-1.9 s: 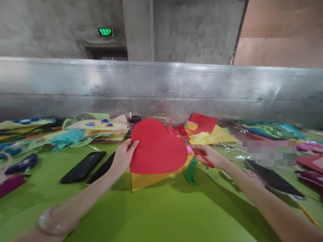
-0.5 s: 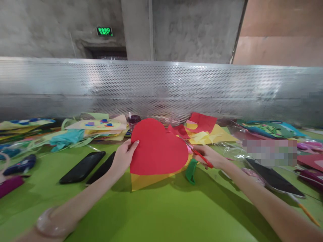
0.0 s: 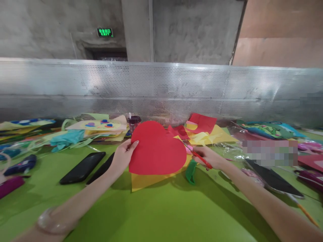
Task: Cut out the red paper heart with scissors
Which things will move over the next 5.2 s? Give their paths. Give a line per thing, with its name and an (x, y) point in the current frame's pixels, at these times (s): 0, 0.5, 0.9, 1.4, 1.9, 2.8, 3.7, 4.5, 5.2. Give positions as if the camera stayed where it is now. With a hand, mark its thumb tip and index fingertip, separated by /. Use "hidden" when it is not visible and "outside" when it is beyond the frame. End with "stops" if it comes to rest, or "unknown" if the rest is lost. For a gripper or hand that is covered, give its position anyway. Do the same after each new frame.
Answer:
red paper heart: (155, 151) (153, 152) (153, 153) (156, 155) (155, 155) (156, 156) (156, 156) (156, 156) (165, 180)
left hand: (139, 140)/(137, 147) (137, 141)/(137, 144) (137, 141)/(138, 143) (140, 142)/(140, 146) (141, 142)/(140, 148) (141, 142)/(140, 148) (142, 142)/(141, 147) (142, 143)/(141, 147) (153, 153)/(153, 159)
right hand: (192, 158)/(197, 159) (193, 159)/(197, 161) (193, 160)/(197, 161) (192, 161)/(197, 161) (192, 162)/(198, 161) (194, 163)/(198, 162) (194, 163)/(198, 162) (194, 161)/(198, 162) (187, 156)/(190, 157)

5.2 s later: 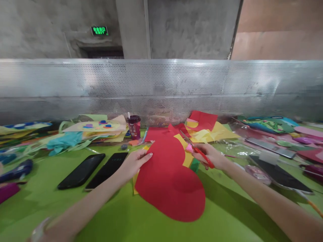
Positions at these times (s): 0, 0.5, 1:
red paper heart: (168, 180) (168, 186) (168, 187)
red-handled scissors: (197, 150) (192, 154) (192, 154)
right hand: (190, 154)/(194, 155) (189, 160)/(195, 160) (189, 161)/(195, 161)

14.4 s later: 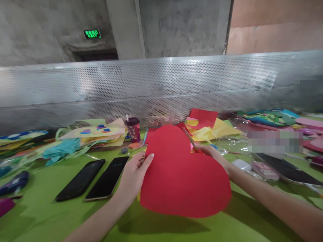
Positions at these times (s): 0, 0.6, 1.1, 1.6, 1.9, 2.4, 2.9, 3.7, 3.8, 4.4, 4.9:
red paper heart: (178, 176) (178, 167) (168, 151) (167, 149) (162, 145) (160, 145) (169, 150) (150, 155) (151, 156) (148, 153) (144, 151)
red-handled scissors: (195, 147) hidden hidden (206, 167) (202, 146) (203, 143) (199, 179) (196, 152) (196, 153) (196, 153) (194, 156)
left hand: (155, 154)/(154, 159) (152, 151)/(153, 155) (144, 150)/(146, 152) (141, 149)/(144, 150) (138, 147)/(141, 149) (137, 148)/(139, 150) (136, 146)/(160, 148) (142, 143)/(143, 147) (142, 143)/(143, 147) (137, 140)/(138, 144) (136, 140)/(135, 144)
right hand: (191, 160)/(191, 158) (198, 147)/(189, 156) unknown

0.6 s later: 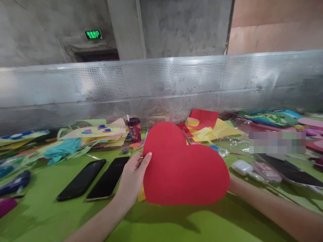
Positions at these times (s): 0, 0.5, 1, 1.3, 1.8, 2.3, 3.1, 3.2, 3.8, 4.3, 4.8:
red paper heart: (179, 168) (169, 152) (167, 150) (162, 146) (161, 145) (170, 151) (151, 156) (152, 157) (148, 153) (145, 151) (145, 151)
red-handled scissors: hidden hidden (207, 168) (203, 147) (204, 144) (200, 181) (197, 153) (197, 154) (197, 153) (195, 156) (195, 156)
left hand: (152, 152)/(153, 155) (145, 151)/(146, 153) (142, 149)/(144, 151) (139, 148)/(141, 149) (138, 148)/(139, 151) (137, 147)/(161, 148) (143, 143)/(144, 148) (143, 144)/(144, 148) (138, 141)/(139, 145) (137, 140)/(136, 145) (137, 141)/(136, 145)

